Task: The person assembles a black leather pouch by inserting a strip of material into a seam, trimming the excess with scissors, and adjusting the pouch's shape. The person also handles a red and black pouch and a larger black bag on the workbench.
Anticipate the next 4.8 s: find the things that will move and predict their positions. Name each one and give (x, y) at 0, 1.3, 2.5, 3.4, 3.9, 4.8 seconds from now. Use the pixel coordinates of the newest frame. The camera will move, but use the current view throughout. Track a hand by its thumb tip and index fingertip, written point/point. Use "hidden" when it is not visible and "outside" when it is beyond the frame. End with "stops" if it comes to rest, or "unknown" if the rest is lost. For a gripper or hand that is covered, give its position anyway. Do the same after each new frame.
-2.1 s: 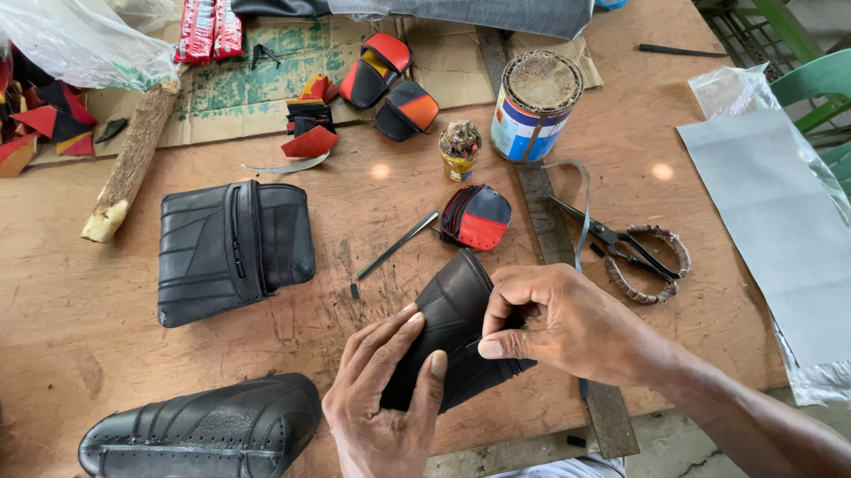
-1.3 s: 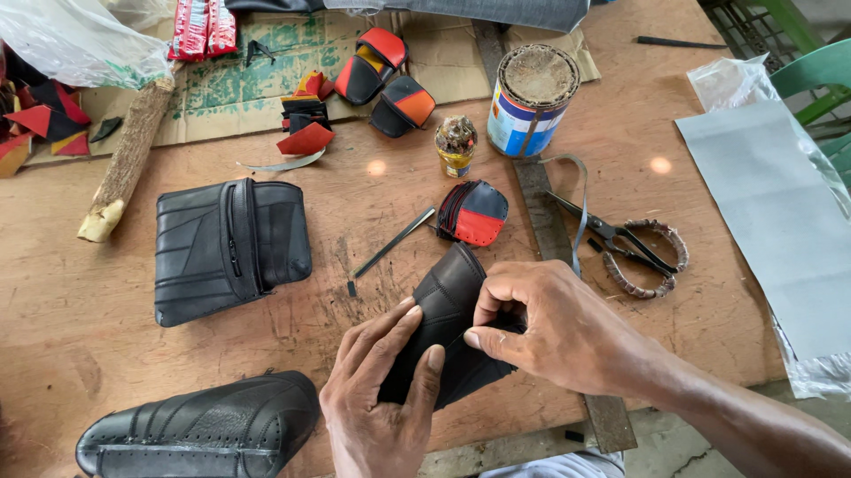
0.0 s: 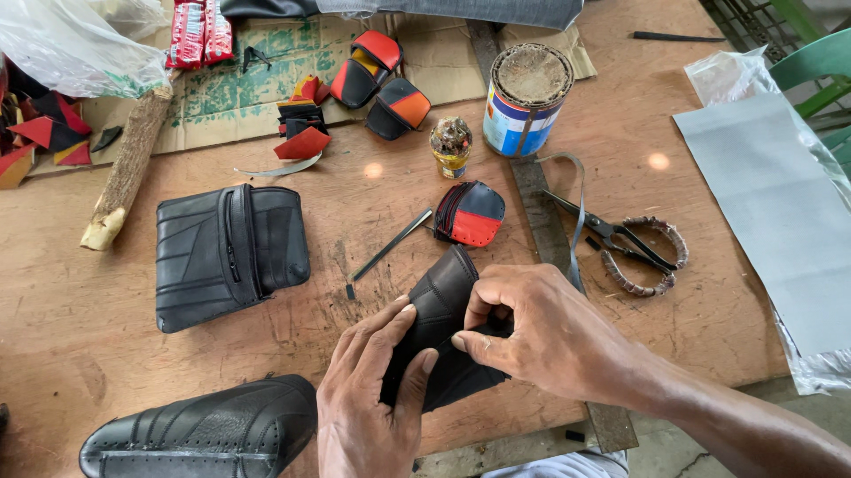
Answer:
left hand: (431, 348)/(407, 310) (432, 348)/(406, 314) (428, 351)/(388, 318) (425, 355)/(385, 326) stops
right hand: (456, 346)/(479, 333) (456, 349)/(472, 330) (470, 337)/(495, 324) (473, 332)/(489, 321) (475, 336)/(493, 326) (445, 355)/(424, 300)

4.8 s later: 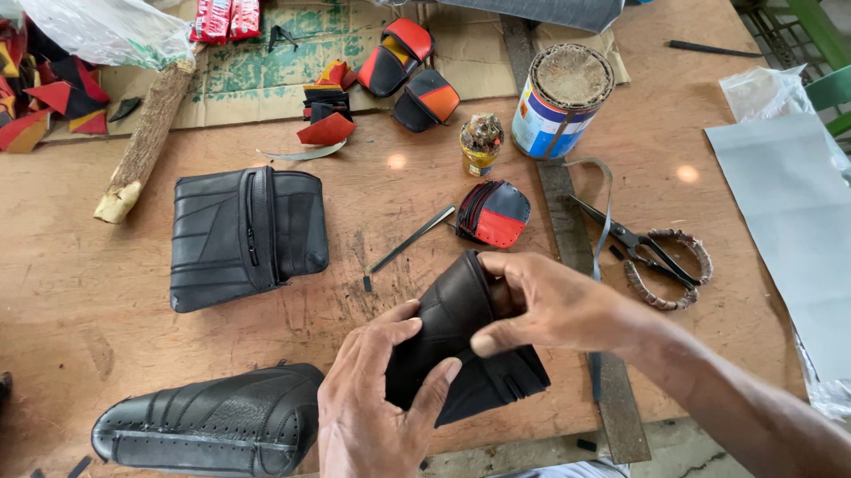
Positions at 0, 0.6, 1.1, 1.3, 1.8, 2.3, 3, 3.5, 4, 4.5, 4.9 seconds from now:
black leather pouch with red lining: (461, 341) (456, 341) (456, 343) (460, 344) (486, 385) (497, 292) (496, 303) (479, 302) (459, 281) (461, 284) (485, 286)
scissors with wrapped handles: (638, 247) (638, 247) (638, 247) (638, 247) (638, 247) (638, 247) (638, 247) (638, 247) (642, 255) (748, 267) (570, 402)
left hand: (450, 360)/(409, 324) (413, 341)/(407, 319) (413, 339)/(409, 319) (406, 341)/(404, 319) (497, 379)/(452, 266) (430, 289)/(382, 238) (473, 337)/(439, 266) (459, 322)/(434, 318) (460, 313)/(432, 309) (430, 308)/(426, 296) (465, 356)/(456, 279)
right hand: (477, 355)/(451, 298) (463, 366)/(441, 303) (464, 360)/(438, 310) (487, 335)/(449, 310) (496, 364)/(476, 291) (521, 365)/(509, 275) (530, 343)/(505, 274) (539, 321)/(537, 254) (655, 284)/(659, 258) (708, 309)/(721, 291) (602, 448)/(587, 417)

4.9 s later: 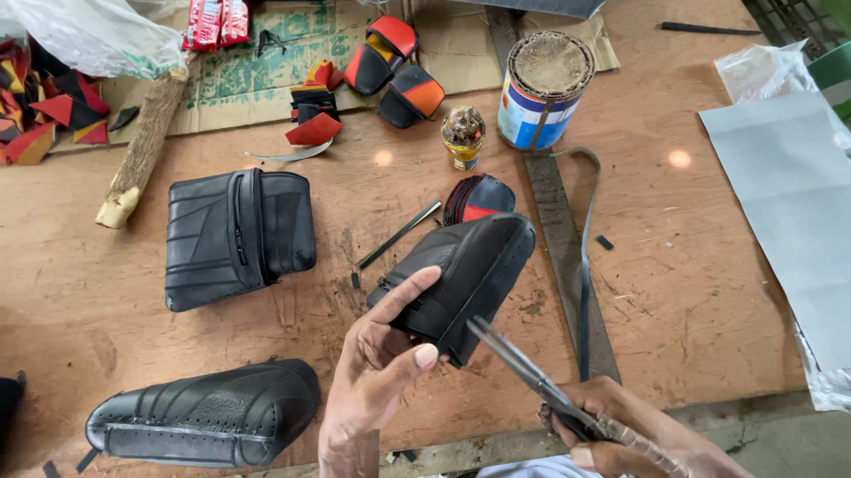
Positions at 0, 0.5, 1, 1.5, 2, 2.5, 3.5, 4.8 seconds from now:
scissors with wrapped handles: (558, 398) (544, 415) (546, 413) (544, 414) (545, 410) (548, 406) (578, 403) (661, 251)
left hand: (436, 354)/(433, 276) (444, 352)/(437, 276) (439, 350)/(435, 276) (436, 348)/(434, 273) (435, 347)/(434, 274) (439, 349)/(437, 275) (427, 344)/(425, 272) (383, 260)/(377, 245)
right hand: (589, 445)/(579, 413) (575, 456)/(569, 446) (567, 447)/(568, 439) (576, 450)/(566, 439) (556, 449)/(581, 441) (552, 441)/(579, 439) (582, 412)/(600, 417) (498, 358)/(486, 327)

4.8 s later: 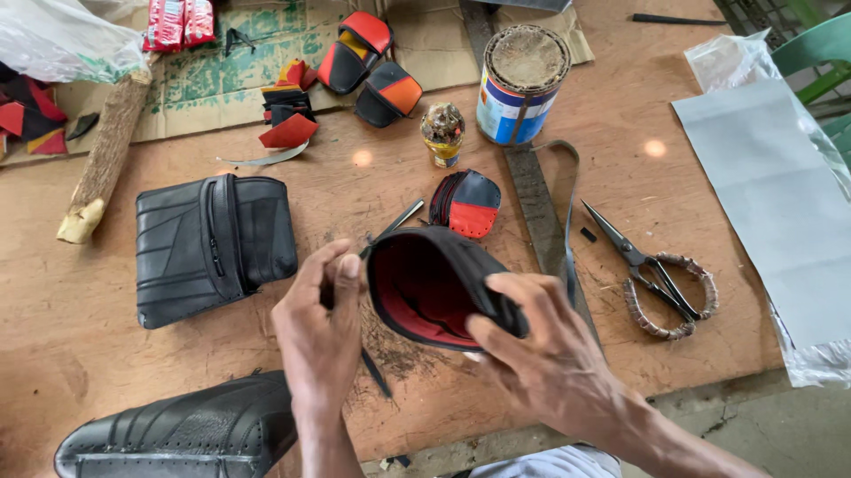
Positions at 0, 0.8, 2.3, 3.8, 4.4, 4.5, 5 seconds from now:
black leather pouch with red lining: (436, 288) (517, 281) (518, 333) (532, 271) (530, 285) (522, 290) (529, 275)
short thin black leather strip: (368, 361) (341, 276) stops
left hand: (358, 266)/(351, 250) (438, 270)/(450, 241) (395, 305)/(384, 282) (398, 310)/(390, 279) (400, 310)/(390, 280) stops
right hand: (483, 358)/(469, 328) (517, 364)/(512, 353) (540, 352)/(528, 337) (540, 346)/(525, 329) (542, 346)/(526, 328) (541, 345)/(525, 327) (523, 340)/(506, 320)

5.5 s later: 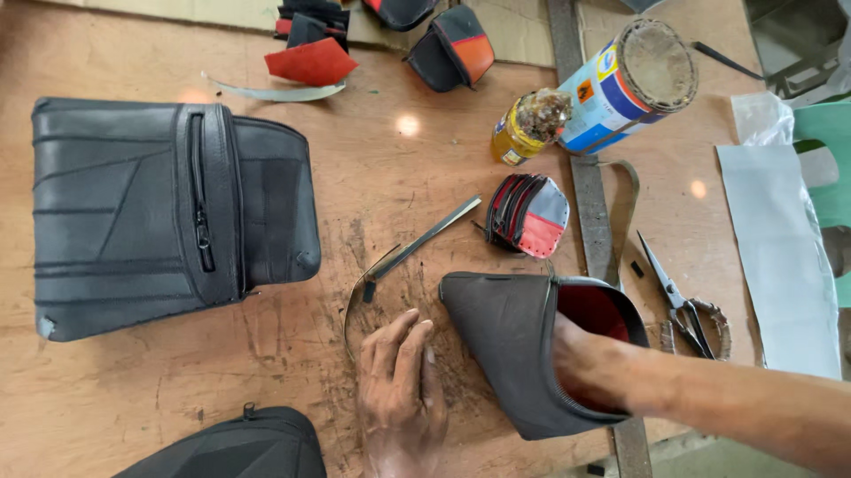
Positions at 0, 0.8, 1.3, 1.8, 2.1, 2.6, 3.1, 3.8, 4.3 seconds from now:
black leather pouch with red lining: (535, 352) (523, 378) (535, 380) (538, 382) (552, 368) (539, 360) (621, 408) (575, 356) (580, 377)
left hand: (421, 358)/(422, 324) (439, 366)/(437, 336) (452, 386)/(455, 357) (435, 375)/(436, 345) (433, 375)/(435, 341) (437, 352)/(422, 317) (502, 400)/(511, 329) (437, 359)/(436, 313) (441, 367)/(436, 313)
right hand: (524, 392)/(515, 367) (522, 393)/(511, 366) (524, 395)/(512, 367) (527, 403)/(515, 374) (529, 408)/(515, 377) (525, 414)/(511, 382) (529, 428)/(516, 393) (530, 429)/(515, 394) (535, 431)/(519, 394)

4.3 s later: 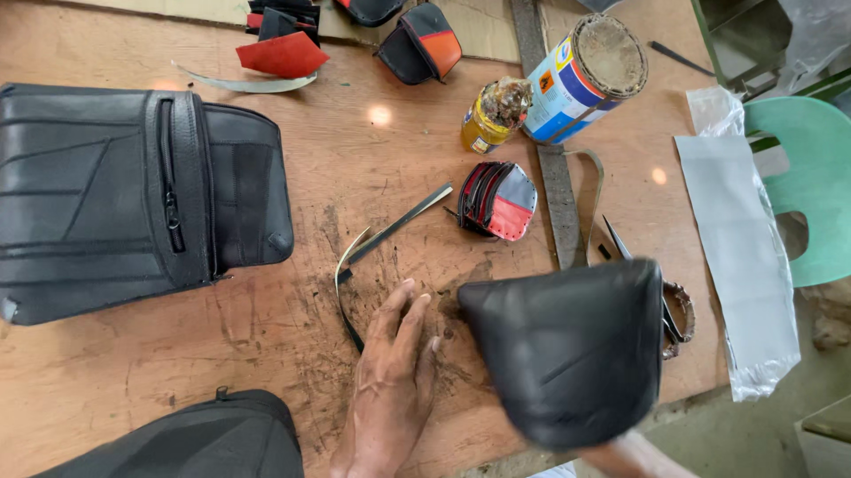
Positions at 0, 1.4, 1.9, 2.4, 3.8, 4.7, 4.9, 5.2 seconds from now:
black leather pouch with red lining: (569, 348) (522, 370) (537, 404) (600, 447) (643, 477) (589, 400) (611, 407) (594, 441)
left hand: (426, 343)/(418, 292) (533, 418)/(481, 310) (565, 368)/(511, 299) (572, 422)/(540, 347) (617, 475)/(575, 390) (593, 462)/(518, 329) outside/(538, 333) (582, 477)/(521, 358)
right hand: (529, 404)/(511, 369) (539, 339)/(508, 322) (553, 341)/(532, 336) (598, 374)/(613, 335) (622, 405)/(652, 382) (670, 414)/(628, 308) (669, 450)/(621, 322) outside/(597, 358)

